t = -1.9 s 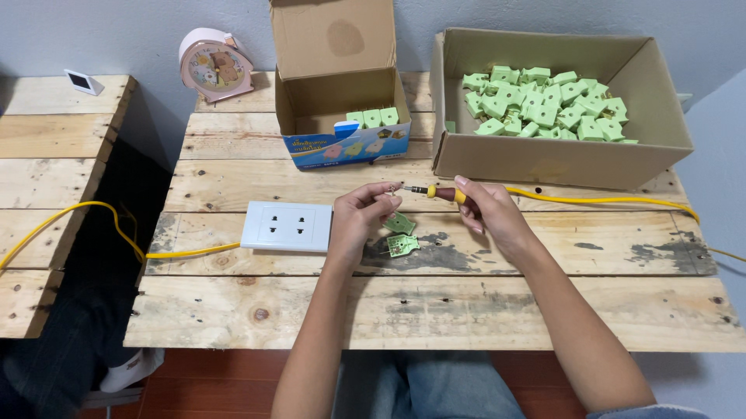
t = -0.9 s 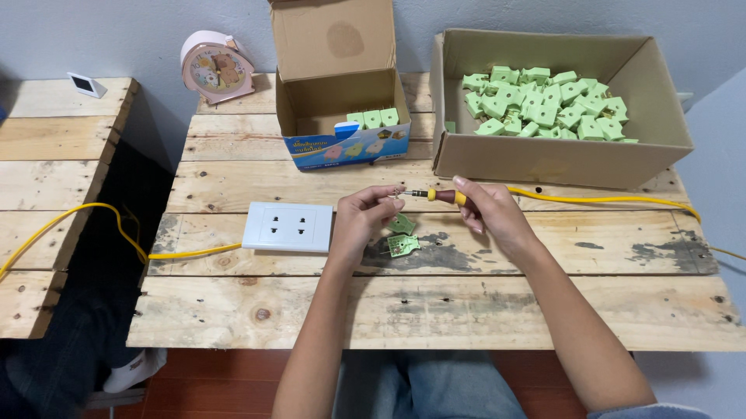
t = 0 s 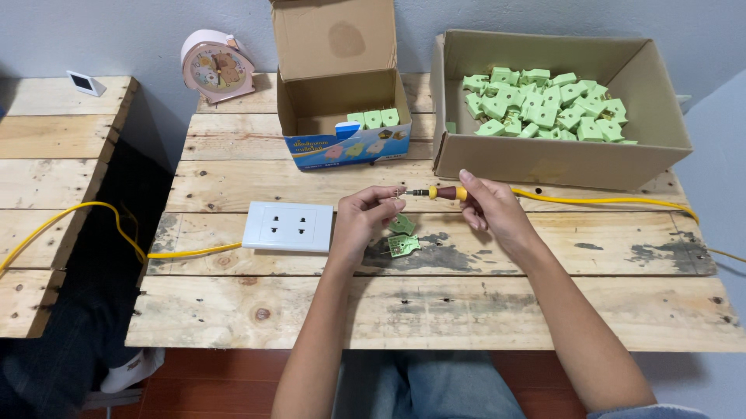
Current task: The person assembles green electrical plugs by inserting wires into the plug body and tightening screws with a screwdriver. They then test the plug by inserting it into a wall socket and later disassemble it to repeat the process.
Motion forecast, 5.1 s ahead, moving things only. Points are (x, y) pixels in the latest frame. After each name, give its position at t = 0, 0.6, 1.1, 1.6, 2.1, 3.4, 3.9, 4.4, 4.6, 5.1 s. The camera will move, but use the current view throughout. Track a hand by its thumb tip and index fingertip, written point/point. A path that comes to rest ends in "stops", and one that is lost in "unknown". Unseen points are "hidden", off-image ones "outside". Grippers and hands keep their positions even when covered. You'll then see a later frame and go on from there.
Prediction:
red and yellow screwdriver: (445, 193) (442, 189) (444, 194) (449, 187) (452, 183) (434, 203) (411, 214) stops
green plug cover half: (401, 225) (401, 225) (401, 225) (401, 225) (401, 225) (401, 225) (401, 229) (395, 231) (396, 234) (394, 242)
metal plug pin: (396, 196) (394, 193) (396, 195) (395, 188) (388, 240) (391, 243) (385, 245) (382, 246) (381, 245) hidden
left hand: (404, 203)/(402, 188) (400, 202)/(399, 190) (402, 202)/(401, 187) (400, 195)/(399, 176) (379, 245)/(386, 243) (401, 256)/(394, 234) (401, 257)/(391, 237) (402, 262)/(383, 224) (399, 259)/(380, 217) (404, 267)/(380, 213)
right hand: (463, 175)/(457, 205) (464, 178)/(456, 193) (463, 175)/(459, 212) (466, 167)/(459, 205) (467, 165)/(461, 196) (418, 219)/(427, 206) (413, 245)/(414, 238) (404, 239)/(407, 234) (400, 241)/(407, 235) (398, 252)/(401, 247)

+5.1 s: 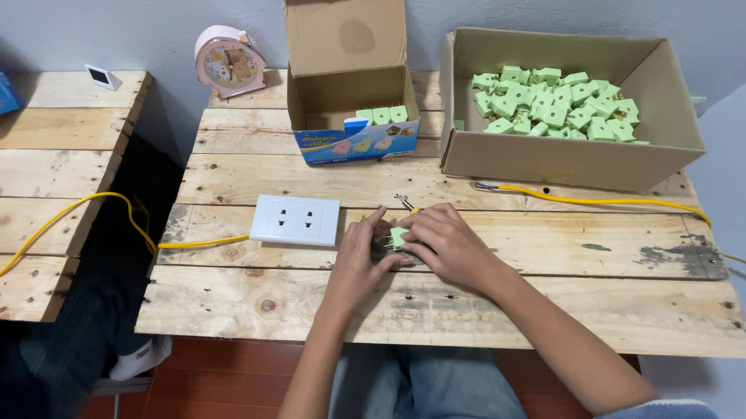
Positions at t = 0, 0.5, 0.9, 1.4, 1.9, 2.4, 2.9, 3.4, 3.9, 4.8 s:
green plug base half: (399, 243) (398, 245) (398, 243) (397, 244) (397, 238) (409, 223) (412, 222) (433, 206) (448, 180) (432, 196)
green plug cover half: (399, 236) (398, 238) (398, 236) (397, 238) (397, 235) (409, 220) (412, 218) (433, 202) (448, 177) (432, 196)
left hand: (408, 262)/(385, 208) (408, 266)/(387, 208) (410, 270)/(386, 209) (410, 271)/(386, 209) (402, 247)/(380, 203) (402, 201)/(394, 187) (403, 194)/(397, 195) (398, 192)/(395, 192) (412, 192)/(403, 192) (427, 193)/(420, 179)
right hand: (403, 246)/(406, 242) (401, 250)/(403, 243) (398, 247)/(403, 243) (395, 252)/(408, 250) (393, 253)/(404, 248) (409, 234)/(411, 226) (413, 231)/(416, 224) (430, 214)/(434, 204) (450, 191)/(454, 175) (445, 193)/(434, 185)

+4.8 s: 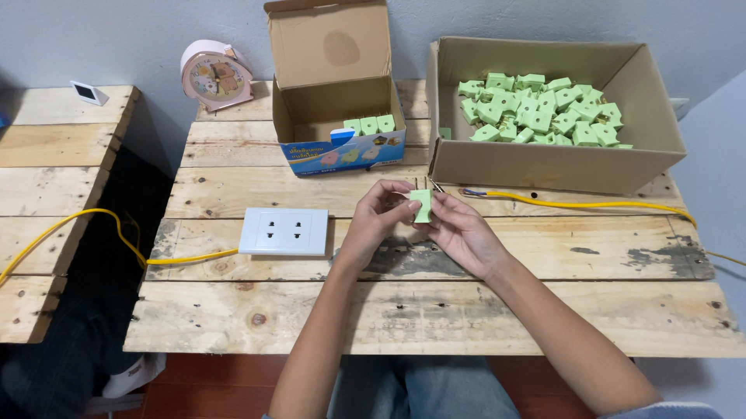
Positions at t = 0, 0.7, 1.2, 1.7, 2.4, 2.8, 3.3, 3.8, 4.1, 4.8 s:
red and yellow screwdriver: (438, 189) (438, 189) (438, 189) (438, 189) (438, 189) (438, 189) (424, 188) (409, 187) (402, 193) (415, 198)
green plug base half: (421, 206) (439, 191) (408, 183) (364, 177) (381, 184) (398, 192) (374, 183) (360, 180) (364, 181) (375, 183)
green plug cover half: (421, 206) (439, 191) (408, 180) (364, 174) (381, 182) (398, 189) (374, 180) (360, 178) (366, 179) (379, 184)
small metal screw: hidden hidden hidden hidden (401, 189) (403, 191) (377, 181) (363, 179) (369, 181) hidden
left hand: (415, 203)/(408, 189) (438, 214)/(436, 191) (408, 192)/(412, 185) (356, 177)/(361, 179) (373, 178)/(380, 183) (393, 186)/(397, 189) (365, 178)/(376, 180) (350, 179)/(356, 182) (354, 180)/(361, 182) (372, 181)/(374, 182)
right hand: (434, 202)/(422, 194) (445, 192)/(445, 181) (403, 223)/(411, 180) (395, 208)/(401, 194) (403, 189)/(410, 191) (402, 191)/(407, 193) (415, 197)/(422, 178) (410, 198)/(409, 179) (403, 202)/(400, 191) (415, 190)/(426, 170)

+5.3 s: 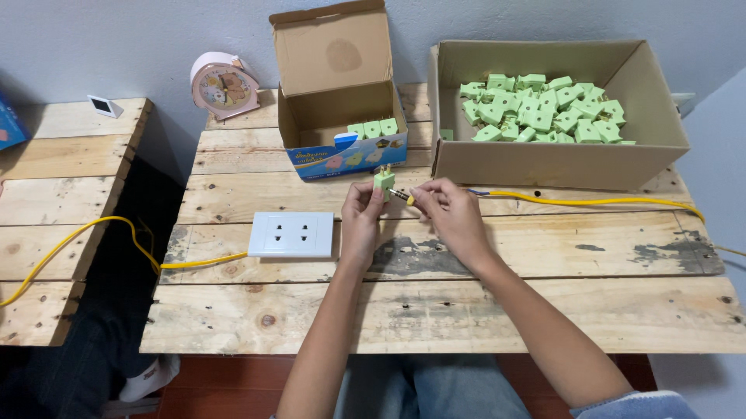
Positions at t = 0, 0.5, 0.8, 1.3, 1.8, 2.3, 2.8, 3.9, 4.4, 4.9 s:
red and yellow screwdriver: (415, 203) (417, 215) (416, 217) (416, 219) (418, 218) (417, 219) (417, 218) (414, 223) (415, 223) (412, 231)
green plug base half: (382, 183) (383, 182) (384, 182) (385, 183) (385, 183) (385, 182) (385, 182) (384, 184) (385, 183) (365, 178)
green plug cover half: (386, 184) (387, 185) (387, 184) (389, 185) (388, 184) (387, 183) (387, 183) (388, 185) (388, 184) (367, 178)
left hand: (379, 185)/(380, 185) (379, 187)/(380, 185) (379, 187)/(380, 185) (382, 189)/(382, 184) (381, 187)/(382, 177) (382, 188)/(383, 177) (381, 185)/(382, 174) (379, 187)/(380, 175) (383, 188)/(382, 176) (358, 181)/(360, 174)
right hand: (413, 192)/(414, 194) (411, 193)/(408, 218) (406, 197)/(406, 214) (405, 201)/(401, 209) (405, 201)/(406, 211) (405, 199)/(404, 207) (408, 192)/(402, 215) (404, 197)/(397, 215) (407, 195)/(396, 220) (397, 205)/(391, 225)

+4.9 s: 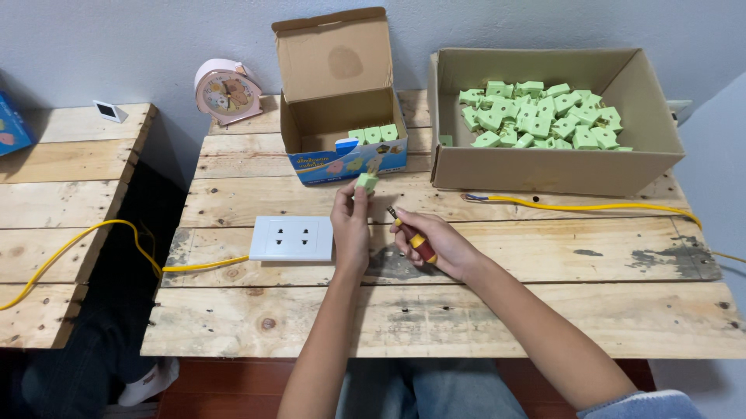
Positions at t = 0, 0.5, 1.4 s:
red and yellow screwdriver: (411, 235) (416, 210) (418, 208)
left hand: (359, 186)/(361, 178) (349, 186)/(357, 184) (365, 204)/(358, 195)
right hand: (397, 209)/(391, 229) (400, 217)/(410, 208) (407, 210)/(406, 203)

